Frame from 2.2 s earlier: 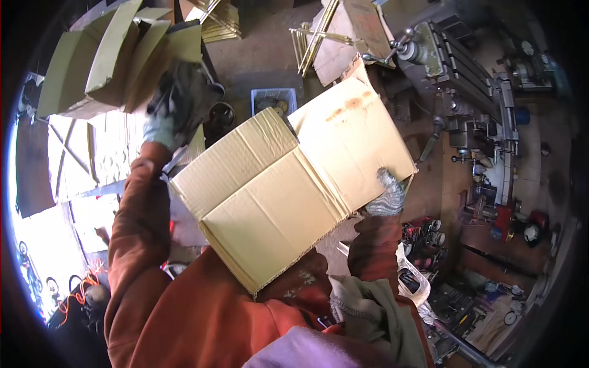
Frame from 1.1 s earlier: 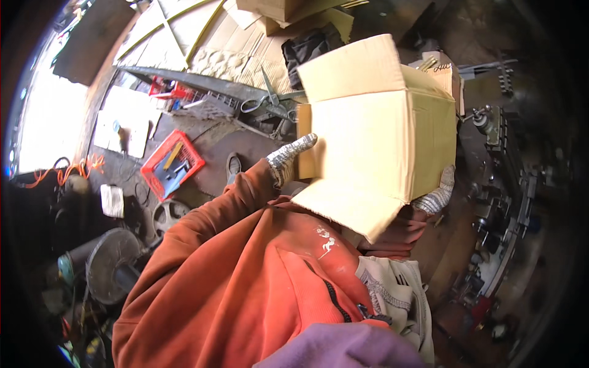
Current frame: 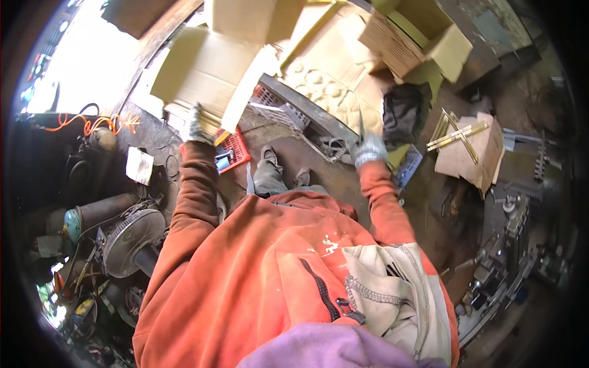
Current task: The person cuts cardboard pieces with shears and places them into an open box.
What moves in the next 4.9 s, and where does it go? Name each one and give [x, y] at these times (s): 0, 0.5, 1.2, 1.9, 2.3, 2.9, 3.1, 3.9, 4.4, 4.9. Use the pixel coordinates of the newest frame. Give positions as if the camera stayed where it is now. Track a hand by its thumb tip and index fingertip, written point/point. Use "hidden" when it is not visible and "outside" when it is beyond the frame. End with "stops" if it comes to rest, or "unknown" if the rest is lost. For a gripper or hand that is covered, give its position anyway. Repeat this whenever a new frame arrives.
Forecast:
large flattened cardboard box: [230, 51] [265, 55] [270, 42] [270, 42] [270, 42] [270, 42] [265, 49] [242, 62] [245, 63] [245, 50]
large metal shears: [361, 136] [366, 151] [345, 131] [271, 95] [263, 77] [292, 89] [301, 104] [258, 85] [246, 79] [245, 82]
left hand: [197, 103]/[201, 102] [216, 118]/[216, 120] [278, 109]/[265, 98] [289, 89]/[299, 89] [284, 76]/[293, 75] [251, 128]/[283, 115] [248, 120]/[261, 107] [248, 128]/[250, 124] [257, 139]/[255, 135] [258, 122]/[239, 106]
right hand: [352, 138]/[365, 134] [363, 167]/[379, 163] [356, 153]/[359, 149] [310, 114]/[306, 97] [294, 107]/[289, 92] [310, 111]/[311, 115] [320, 124]/[321, 124] [271, 103]/[277, 107] [258, 86]/[260, 99] [257, 99]/[267, 104]

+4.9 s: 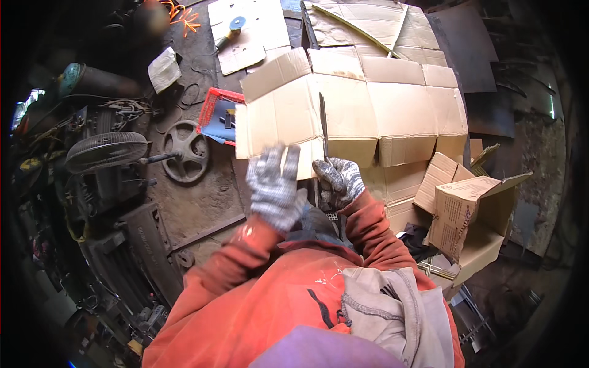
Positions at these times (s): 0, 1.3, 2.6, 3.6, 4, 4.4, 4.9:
large flattened cardboard box: [354, 109] [346, 121] [344, 125] [440, 139] stops
large metal shears: [325, 147] [312, 137] [306, 127] [362, 208] [357, 195] [350, 191] [352, 185]
small cut cardboard piece: hidden hidden hidden [361, 91] [354, 130] [343, 125] [349, 133]
left hand: [300, 182]/[297, 155] [288, 184]/[295, 176] [266, 188]/[276, 180] [314, 140]/[333, 134] [295, 123]/[280, 108] [328, 156]/[336, 163] [341, 155]/[340, 157]
right hand: [318, 164]/[323, 175] [305, 150]/[307, 164] [293, 138]/[302, 150] [359, 234]/[346, 207] [346, 210]/[343, 212] [340, 209]/[338, 212] [338, 198]/[338, 204]

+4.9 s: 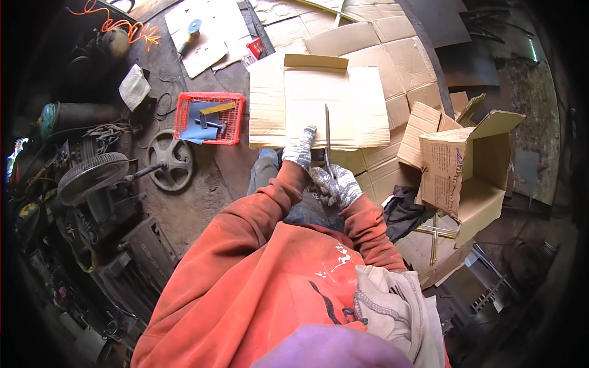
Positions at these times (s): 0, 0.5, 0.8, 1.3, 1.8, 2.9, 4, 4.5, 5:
large metal shears: [328, 155] [326, 147] [328, 145] [326, 149] [320, 156] [334, 140] [350, 127] [353, 138] [357, 140]
small cut cardboard piece: [315, 103] [313, 105] [313, 107] [313, 114] [306, 118] [314, 130] [311, 145] [321, 109] [303, 95]
left hand: [310, 126]/[312, 129] [310, 129]/[315, 135] [310, 134]/[314, 139] [309, 174]/[310, 161] [298, 147]/[306, 130] [311, 172]/[318, 161] [324, 194]/[336, 179] [291, 116]/[298, 103] [240, 105]/[253, 100]
right hand: [315, 170]/[317, 177] [315, 161]/[314, 173] [319, 158]/[317, 172] [315, 164]/[318, 174] [317, 168]/[311, 172] [309, 169]/[309, 161] [325, 148]/[322, 138] [339, 149]/[339, 161] [339, 154]/[336, 161]

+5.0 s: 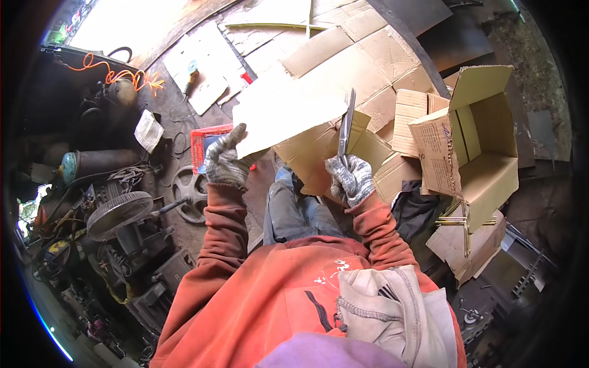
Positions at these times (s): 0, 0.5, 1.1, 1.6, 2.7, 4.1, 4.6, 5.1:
large metal shears: [345, 143] [352, 136] [323, 167] [319, 165] [323, 150] [330, 159] [326, 161] [329, 174]
small cut cardboard piece: [287, 112] [281, 116] [298, 118] [290, 123] [294, 145] [302, 170] [301, 179] [290, 174]
left hand: [231, 133]/[243, 126] [253, 148]/[241, 131] [270, 142]/[258, 121] [285, 151]/[285, 144] [296, 172]/[300, 167] [298, 154]/[300, 146] [303, 163]/[306, 155] [293, 158]/[298, 155]
right hand: [330, 160]/[330, 168] [339, 150]/[343, 162] [312, 193]/[323, 184] [307, 189]/[318, 192] [312, 177]/[313, 186] [328, 181]/[319, 190] [323, 192]/[316, 191] [326, 193]/[327, 201]

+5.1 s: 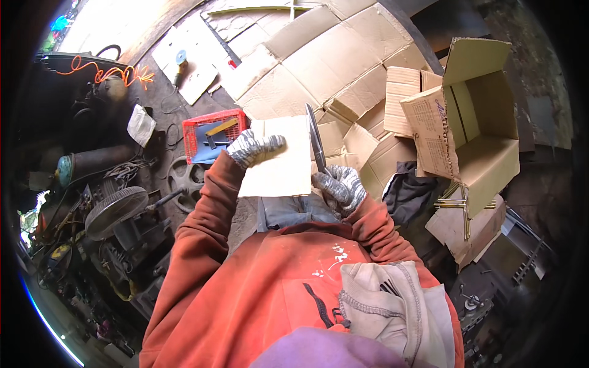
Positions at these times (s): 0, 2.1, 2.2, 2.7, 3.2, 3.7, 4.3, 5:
large metal shears: [318, 156] [329, 142] [327, 145] [325, 129] [321, 112] [306, 130] [321, 142] [313, 153]
small cut cardboard piece: [278, 158] [303, 119] [300, 121] [299, 122] [299, 100] [275, 84] [287, 6] [290, 0]
left hand: [280, 141]/[285, 138] [304, 127]/[305, 126] [300, 117]/[304, 116] [309, 114]/[312, 113] [308, 98]/[312, 97] [285, 92]/[282, 85] [289, 10]/[288, 4] [257, 62]/[254, 52]
right hand: [315, 176]/[317, 185] [315, 166]/[322, 170] [314, 171]/[321, 171] [299, 163]/[302, 158] [295, 137]/[301, 135] [287, 144]/[298, 153] [296, 159]/[301, 169] [284, 168]/[291, 174]

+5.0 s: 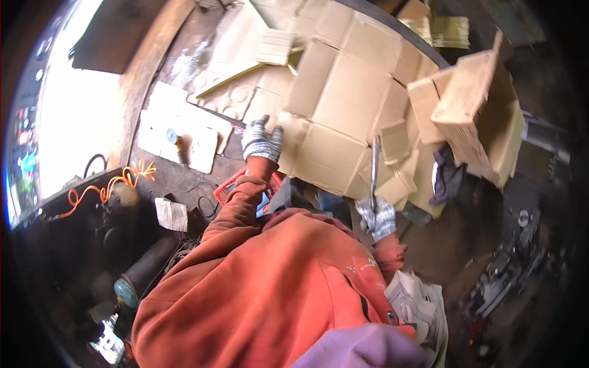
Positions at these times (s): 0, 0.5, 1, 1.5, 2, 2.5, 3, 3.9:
large metal shears: [374, 184] [410, 208] [411, 197] [411, 184] [409, 201] [420, 178] [422, 173] [419, 179]
small cut cardboard piece: [395, 142] [395, 138] [288, 80] [203, 65] [234, 29] [229, 90] [266, 89] hidden
long cardboard offcut with flaps: [394, 189] [394, 189] [394, 189] [394, 189] [394, 189] [394, 189] [394, 189] [374, 189]
short creased cardboard offcut: [398, 167] [398, 167] [398, 167] [398, 167] [398, 167] [398, 167] [398, 167] [380, 148]
left hand: [278, 127]/[266, 117] [377, 134]/[372, 110] [279, 89]/[276, 89] [206, 75]/[208, 76] [233, 50]/[230, 49] [223, 95]/[222, 95] [255, 102]/[252, 98] [361, 147]/[345, 138]
right hand: [356, 205]/[363, 207] [392, 211]/[397, 217] [398, 199]/[399, 206] [400, 194]/[401, 201] [396, 202]/[399, 209] [405, 178]/[413, 181] [405, 180]/[410, 180] [390, 199]/[384, 198]

